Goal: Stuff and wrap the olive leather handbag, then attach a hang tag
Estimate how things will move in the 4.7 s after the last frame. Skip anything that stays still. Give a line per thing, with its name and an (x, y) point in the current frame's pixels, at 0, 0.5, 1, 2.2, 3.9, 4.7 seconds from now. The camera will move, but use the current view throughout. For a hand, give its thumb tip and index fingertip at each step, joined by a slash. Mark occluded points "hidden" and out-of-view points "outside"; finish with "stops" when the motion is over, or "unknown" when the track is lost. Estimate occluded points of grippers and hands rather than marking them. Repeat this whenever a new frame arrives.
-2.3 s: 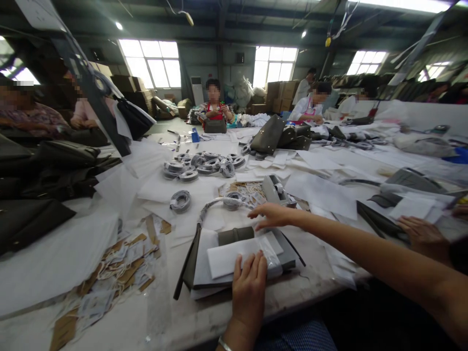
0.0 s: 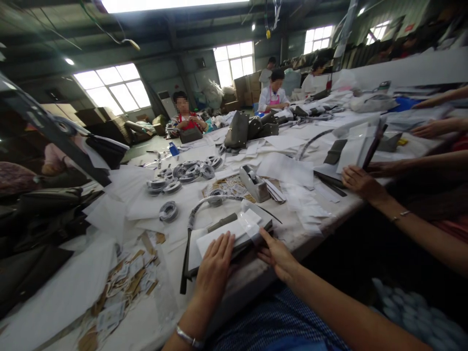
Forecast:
olive leather handbag with foam padding: (227, 237) (227, 238) (221, 233) (219, 229) (241, 243) (241, 243)
left hand: (226, 258)/(235, 237) (214, 265)/(223, 248) (215, 265)/(211, 247) (213, 259)/(204, 243) (233, 274)/(239, 257) (240, 270)/(247, 254)
right hand: (260, 228)/(259, 231) (244, 244)/(242, 242) unknown

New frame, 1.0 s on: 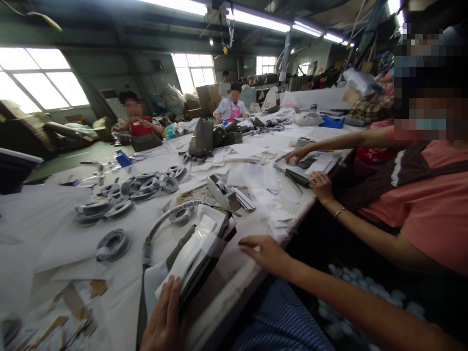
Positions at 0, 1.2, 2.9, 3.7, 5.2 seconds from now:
olive leather handbag with foam padding: (189, 258) (185, 254) (213, 267) (212, 269) (216, 263)
thin white foam strip: hidden hidden hidden (189, 240) (211, 290)
left hand: (182, 304)/(175, 283) (178, 298)/(164, 282) (205, 312)/(211, 287) (214, 303)/(221, 280) (206, 303)/(208, 286)

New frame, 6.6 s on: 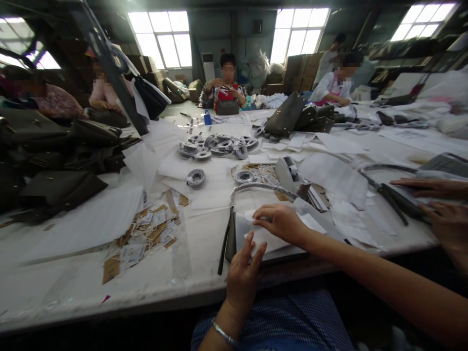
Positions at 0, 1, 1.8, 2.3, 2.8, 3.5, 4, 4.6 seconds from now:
thin white foam strip: (252, 232) (255, 232) (261, 239) (262, 236) (259, 237) (261, 241) (262, 242) (273, 291)
left hand: (255, 258)/(264, 244) (263, 260)/(263, 241) (264, 261)/(264, 244) (261, 263)/(270, 250) stops
right hand: (254, 221)/(254, 221) (264, 241)/(261, 243) (275, 260)/(267, 261) (270, 234)/(265, 231) unknown

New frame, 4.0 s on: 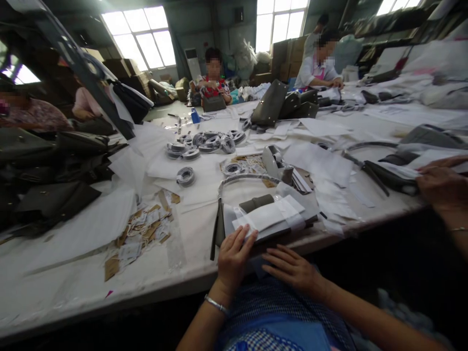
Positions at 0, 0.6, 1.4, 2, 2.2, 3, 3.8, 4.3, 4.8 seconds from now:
thin white foam strip: (247, 226) (258, 267) (249, 232) (248, 228) (244, 226) (246, 227) (245, 227) (245, 228) (239, 227)
piece of clear tape: hidden hidden hidden hidden hidden hidden (300, 174) (290, 207) (241, 227)
left hand: (248, 244)/(257, 232) (248, 245)/(256, 232) (245, 247)/(249, 241) (244, 247)/(248, 231) (241, 245)/(248, 230) (241, 246)/(248, 232) (238, 248)/(246, 229) (238, 249)/(245, 230) (242, 250)/(243, 228)
right hand: (280, 269)/(264, 267) (270, 278)/(257, 279) (247, 228)/(248, 230) (243, 216)/(245, 215) (275, 168)/(274, 167) unknown

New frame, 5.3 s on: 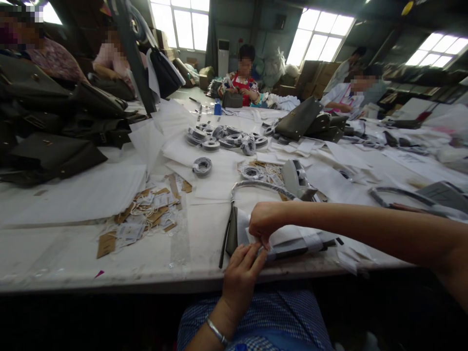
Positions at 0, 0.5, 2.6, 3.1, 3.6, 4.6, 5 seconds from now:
olive leather handbag with foam padding: (274, 235) (275, 232) (274, 225) (287, 226) (307, 227) (305, 260) (292, 231)
coiled strap in white wrap: (252, 174) (252, 174) (252, 174) (253, 174) (368, 189) (292, 186) (260, 171)
left hand: (259, 261)/(268, 249) (257, 260)/(267, 250) (221, 204)/(244, 201) unknown
right hand: (265, 247)/(261, 238) (261, 239)/(256, 231) (329, 189)/(307, 182) (255, 173)/(258, 173) (381, 193)/(366, 183) (329, 212)/(310, 196) (341, 207)/(330, 204)

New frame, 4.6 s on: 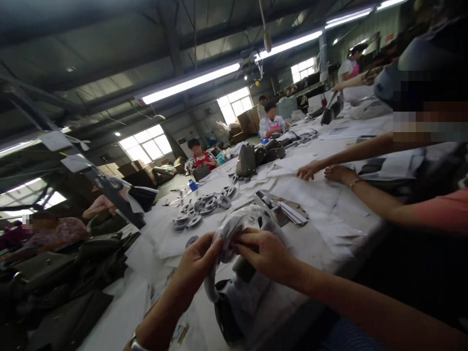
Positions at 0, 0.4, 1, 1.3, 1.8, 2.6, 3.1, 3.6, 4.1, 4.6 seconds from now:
olive leather handbag with foam padding: (245, 290) (241, 269) (241, 256) (239, 258) (241, 268) (243, 270) (241, 270) (237, 282) (238, 287) (236, 286)
coiled strap in white wrap: (230, 234) (212, 232) (219, 236) (220, 236) (219, 238) (220, 241) (220, 241) (221, 242) (228, 244) (224, 243)
brown paper tag strip: hidden hidden hidden hidden (288, 231) (288, 234) (290, 245) (245, 247) (234, 242) (225, 238)
left hand: (222, 239)/(228, 233) (198, 225)/(201, 222) (208, 231)/(203, 228) (209, 231)/(205, 227) (208, 233)/(205, 226) (209, 233)/(206, 226) (209, 233)/(207, 226) (212, 236)/(213, 227) (225, 240)/(223, 232) (229, 243)/(223, 233)
right hand: (233, 248)/(223, 244) (290, 215)/(286, 216) (293, 213)/(295, 213) (297, 208)/(297, 208) (302, 236)/(296, 233) (298, 231)/(295, 233) (305, 253)/(303, 249) (259, 255)/(263, 262) (231, 247)/(233, 249) (225, 240)/(223, 245)

